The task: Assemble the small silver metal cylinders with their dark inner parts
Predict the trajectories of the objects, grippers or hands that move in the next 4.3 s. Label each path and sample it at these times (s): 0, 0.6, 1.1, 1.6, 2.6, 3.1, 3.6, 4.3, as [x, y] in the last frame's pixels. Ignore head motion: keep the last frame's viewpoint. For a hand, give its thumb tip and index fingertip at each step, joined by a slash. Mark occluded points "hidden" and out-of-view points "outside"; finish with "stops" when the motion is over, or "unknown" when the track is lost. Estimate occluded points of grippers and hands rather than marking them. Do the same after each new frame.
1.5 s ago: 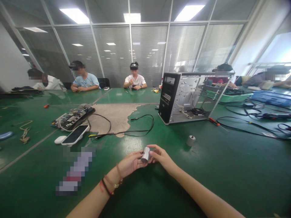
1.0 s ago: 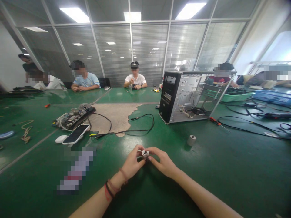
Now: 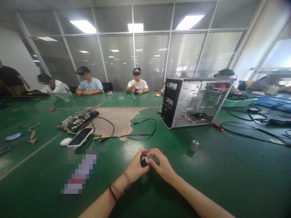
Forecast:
silver metal cylinder: [148, 161] [148, 163] [148, 163] [148, 163] [148, 163] [149, 162] [152, 160] [201, 155]
small dark inner part: hidden [148, 158] [165, 145] [186, 159] stops
left hand: [149, 166]/[149, 154] [142, 157]/[144, 154] [141, 157]/[143, 153] [141, 158]/[143, 155] [140, 156]/[142, 153] [140, 155]/[142, 152] [140, 155]/[142, 152] [142, 155]/[143, 153]
right hand: [151, 160]/[148, 157] [151, 159]/[149, 158] [167, 148]/[165, 147] [188, 161]/[186, 160] [156, 159]/[154, 149] [150, 167]/[147, 156] [153, 165]/[151, 156] [201, 156]/[202, 152]

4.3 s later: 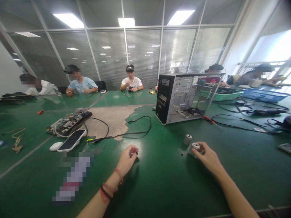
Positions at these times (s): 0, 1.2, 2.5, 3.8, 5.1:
silver metal cylinder: [188, 140] [188, 140] [188, 140] [188, 140] [162, 138]
small dark inner part: [182, 154] [182, 155] [195, 147] hidden hidden
right hand: [194, 150]/[196, 146] [184, 156]/[182, 155] [197, 149]/[197, 147] [196, 150]/[198, 146] [164, 139]/[162, 134]

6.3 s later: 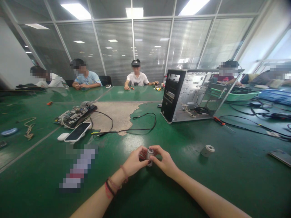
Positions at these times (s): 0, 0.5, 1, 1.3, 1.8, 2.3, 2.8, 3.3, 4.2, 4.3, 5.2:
left hand: [152, 162]/[151, 155] [149, 156]/[149, 150] [148, 154]/[150, 151] [147, 152]/[150, 154] [146, 151]/[151, 154] [146, 153]/[152, 154] [146, 154]/[153, 155] [149, 155]/[151, 150] [149, 161]/[148, 150] [149, 162]/[149, 150] [151, 162]/[151, 154]
right hand: [151, 158]/[150, 149] [153, 157]/[148, 148] [153, 160]/[147, 149] [154, 157]/[147, 151] [153, 156]/[147, 150] [151, 156]/[147, 151] [150, 161]/[148, 148] [150, 166]/[148, 146] [152, 167]/[146, 152] [152, 166]/[147, 152] [156, 154]/[153, 150]

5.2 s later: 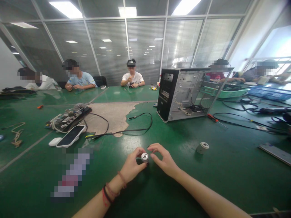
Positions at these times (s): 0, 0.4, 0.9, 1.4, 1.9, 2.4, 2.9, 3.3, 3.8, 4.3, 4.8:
silver metal cylinder: [145, 157] [144, 159] [145, 161] [145, 161] [145, 161] [145, 161] [145, 159] [174, 131] [181, 134] stops
small dark inner part: hidden hidden [145, 156] [151, 160] stops
left hand: [147, 164]/[147, 155] [147, 164]/[147, 156] [138, 149]/[138, 146] stops
right hand: [152, 155]/[148, 151] [147, 158]/[144, 156] [146, 156]/[144, 156] [153, 159]/[151, 160] [154, 152]/[151, 151] [147, 167]/[143, 153] [145, 164]/[143, 155] [173, 132]/[174, 128] [179, 133]/[183, 128] [154, 165]/[152, 159] [153, 163]/[152, 161]

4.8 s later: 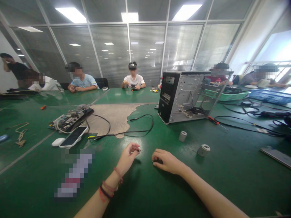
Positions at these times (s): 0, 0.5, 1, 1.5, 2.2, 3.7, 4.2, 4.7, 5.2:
silver metal cylinder: [204, 150] [204, 150] [204, 150] [204, 150] [204, 150] [171, 141] [147, 160] [151, 157] [150, 155]
small dark inner part: [153, 161] [184, 127] [184, 132] hidden hidden hidden hidden hidden hidden
left hand: [139, 151]/[139, 147] [139, 152]/[140, 148] [140, 152]/[140, 149] [139, 152]/[140, 149] [139, 152]/[140, 149] [139, 153]/[140, 151] [141, 153]/[141, 152] [146, 159]/[146, 152] [145, 158]/[146, 152]
right hand: [155, 164]/[153, 162] [184, 129]/[184, 128] [185, 132]/[185, 132] [185, 133]/[185, 133] [192, 133]/[194, 130] [174, 140]/[177, 134] [147, 159]/[147, 153] [151, 151]/[151, 151] [152, 150]/[150, 151]

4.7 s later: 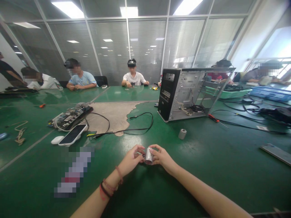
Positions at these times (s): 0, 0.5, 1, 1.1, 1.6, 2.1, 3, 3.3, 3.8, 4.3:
left hand: [145, 157]/[145, 150] [144, 156]/[145, 150] [145, 157]/[145, 149] [146, 159]/[147, 149] [148, 160]/[149, 149] [147, 160]/[148, 150] [147, 158]/[148, 150] [149, 162]/[149, 154] [147, 159]/[148, 151] [145, 158]/[148, 152]
right hand: [150, 149]/[150, 149] [151, 148]/[150, 149] [151, 147]/[149, 149] [151, 147]/[149, 149] [150, 147]/[147, 151] [149, 148]/[147, 152] [151, 150]/[150, 146] [147, 157]/[145, 152] [150, 158]/[147, 147] [152, 153]/[148, 147]

